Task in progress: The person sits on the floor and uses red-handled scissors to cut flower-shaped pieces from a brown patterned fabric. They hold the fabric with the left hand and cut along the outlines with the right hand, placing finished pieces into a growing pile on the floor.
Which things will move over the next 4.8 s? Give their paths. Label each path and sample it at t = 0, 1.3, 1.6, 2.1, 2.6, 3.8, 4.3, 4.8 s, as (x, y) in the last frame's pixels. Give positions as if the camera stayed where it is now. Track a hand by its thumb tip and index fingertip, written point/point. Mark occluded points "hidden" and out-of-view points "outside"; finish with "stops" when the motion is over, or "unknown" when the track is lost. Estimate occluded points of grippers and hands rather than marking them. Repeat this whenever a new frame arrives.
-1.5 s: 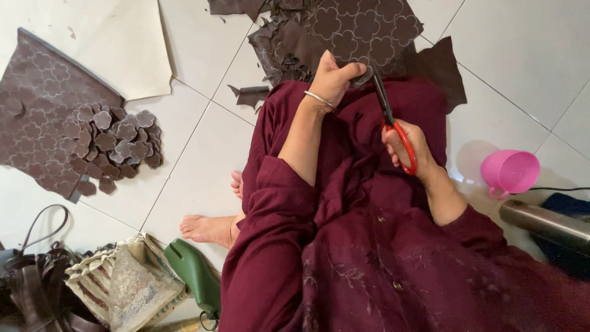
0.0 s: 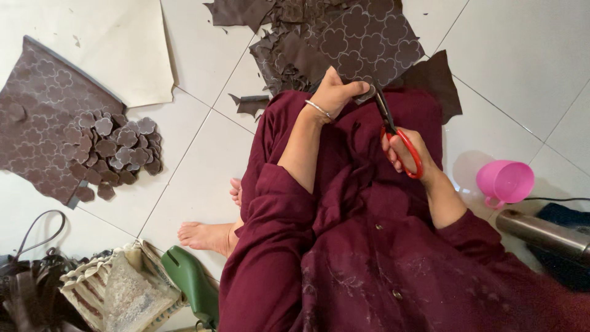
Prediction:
red-handled scissors: (391, 129) (392, 131) (394, 129) (408, 123) (393, 132) (395, 127) stops
brown flower-patterned fabric sheet: (369, 44) (370, 50) (363, 50) (345, 41) (349, 47) (354, 55) stops
left hand: (366, 86)/(369, 74) (362, 85)/(364, 74) (342, 62)/(350, 63) (342, 57)/(343, 47) (364, 74)/(365, 76) (374, 88)/(374, 82) stops
right hand: (396, 136)/(387, 149) (393, 136)/(390, 154) (388, 135)/(388, 147) (408, 133)/(394, 138) (394, 151)/(377, 139) (407, 147)/(378, 139) (413, 150)/(384, 144) (414, 150)/(388, 148)

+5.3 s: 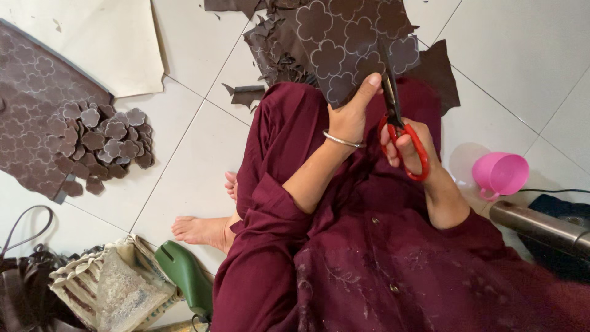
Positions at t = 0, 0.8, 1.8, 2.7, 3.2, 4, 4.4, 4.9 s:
red-handled scissors: (395, 120) (391, 120) (389, 118) (384, 118) (406, 68) (426, 61) (418, 86) (401, 110)
brown flower-patterned fabric sheet: (355, 44) (352, 46) (362, 44) (333, 28) (357, 36) (368, 31) (368, 36) (367, 39)
left hand: (374, 78)/(375, 69) (376, 82)/(374, 71) (374, 83)/(372, 70) (328, 50)/(326, 39) (347, 53)/(351, 57) (359, 71)/(360, 54) (359, 64)/(359, 44) (353, 49)/(353, 44)
right hand: (407, 138)/(387, 142) (402, 139)/(383, 144) (403, 140)/(380, 142) (399, 129)/(372, 135) (381, 83)/(380, 82) (402, 66)/(405, 71) (413, 96)/(396, 103) (403, 116)/(395, 135)

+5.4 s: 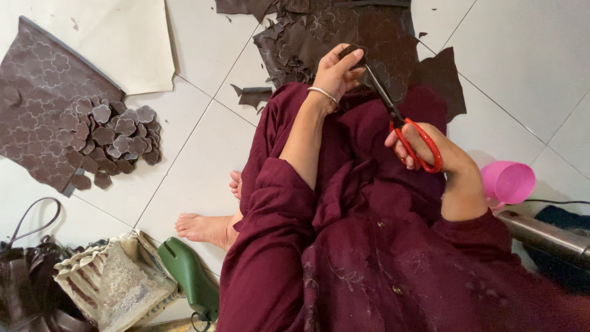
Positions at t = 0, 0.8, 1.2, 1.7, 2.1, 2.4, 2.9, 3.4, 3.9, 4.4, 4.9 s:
brown flower-patterned fabric sheet: (383, 52) (397, 51) (401, 50) (406, 52) (410, 56) (408, 56) (356, 49) stops
small brown fabric flower cutout: hidden hidden hidden hidden hidden hidden (366, 67) (373, 78) (372, 80) (372, 76) (371, 73)
left hand: (358, 51)/(356, 52) (361, 53)/(357, 60) (362, 53)/(357, 59) (365, 57)/(362, 62) (370, 62)/(367, 66) (369, 62)/(367, 66) (373, 70)/(369, 70) (381, 81)/(375, 86) (381, 82)/(375, 85) (381, 80)/(373, 83) (378, 85)/(376, 78)
right hand: (408, 123)/(393, 145) (396, 124)/(386, 136) (393, 128)/(386, 138) (392, 125)/(379, 135) (395, 128)/(383, 137) (397, 124)/(386, 139) (388, 122)/(383, 118) (395, 131)/(381, 121) (403, 134)/(394, 136) (403, 130)/(395, 138) (391, 127)/(384, 122)

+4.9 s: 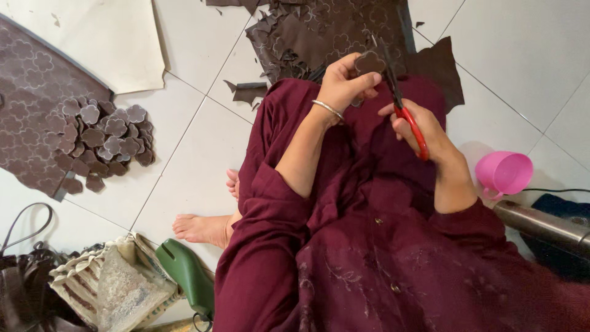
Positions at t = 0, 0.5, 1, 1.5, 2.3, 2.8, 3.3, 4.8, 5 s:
right hand: (391, 119)/(383, 114) (398, 121)/(383, 118) (404, 122)/(386, 127) (404, 124)/(389, 131) (409, 119)/(397, 128) (405, 117)/(385, 117) (400, 116)/(391, 117) (408, 119)/(393, 130) (410, 119)/(397, 131)

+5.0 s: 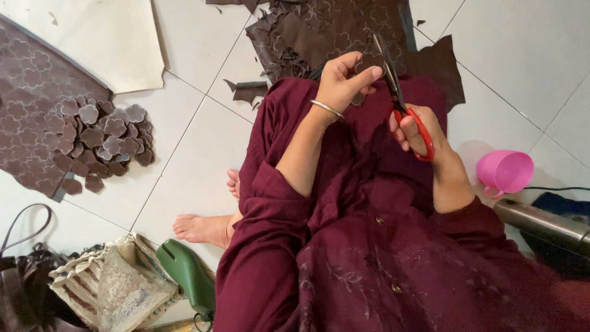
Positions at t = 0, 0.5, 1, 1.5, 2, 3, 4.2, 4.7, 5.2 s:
red-handled scissors: (400, 106) (412, 104) (406, 101) (421, 90) (413, 88) (397, 91) (403, 122) (404, 107) (410, 102)
brown flower-patterned fabric sheet: (355, 38) (355, 38) (355, 38) (355, 38) (355, 38) (398, 70) (407, 24) (415, 29) (419, 28)
small brown fabric flower cutout: (370, 66) (364, 64) (361, 74) (182, 46) hidden hidden hidden hidden hidden
left hand: (378, 69)/(372, 72) (374, 69)/(369, 68) (365, 65)/(363, 76) (184, 57)/(186, 57) (232, 19)/outside (332, 52)/(329, 54) (371, 68)/(371, 64) (385, 76)/(385, 67) (392, 78)/(391, 73)
right hand: (410, 119)/(396, 130) (416, 114)/(406, 129) (403, 110)/(393, 121) (438, 88)/(399, 114) (416, 94)/(395, 113) (383, 102)/(377, 115) (400, 133)/(385, 133) (404, 120)/(384, 120) (421, 120)/(389, 116)

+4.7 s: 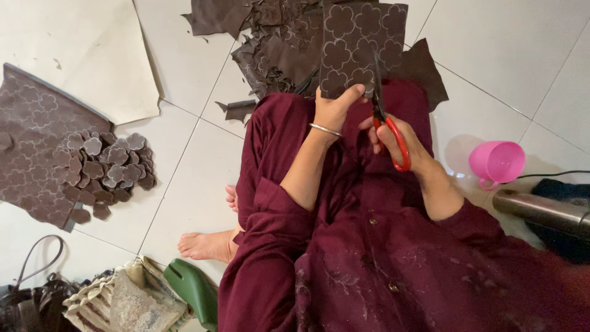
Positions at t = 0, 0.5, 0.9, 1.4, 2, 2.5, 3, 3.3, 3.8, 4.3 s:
red-handled scissors: (381, 114) (385, 109) (384, 111) (384, 111) (379, 111) (378, 110) (397, 113) (402, 117) (401, 124) (396, 125)
brown flower-patterned fabric sheet: (362, 49) (365, 48) (367, 49) (374, 50) (367, 52) (365, 54) (376, 56) (372, 61) (361, 67) (362, 71)
left hand: (360, 87)/(359, 79) (366, 88)/(365, 83) (366, 89)/(367, 83) (369, 91)/(368, 84) (364, 83)/(363, 80) (365, 84)/(363, 88) (364, 90)/(367, 87) (363, 94)/(366, 89) (364, 100)/(360, 96) (366, 101)/(362, 93)
right hand: (381, 126)/(365, 128) (395, 125)/(369, 123) (401, 131)/(371, 129) (406, 132)/(369, 129) (388, 130)/(366, 127) (391, 130)/(365, 129) (412, 130)/(392, 133) (420, 132)/(404, 137) (416, 136)/(400, 143) (419, 138)/(393, 147)

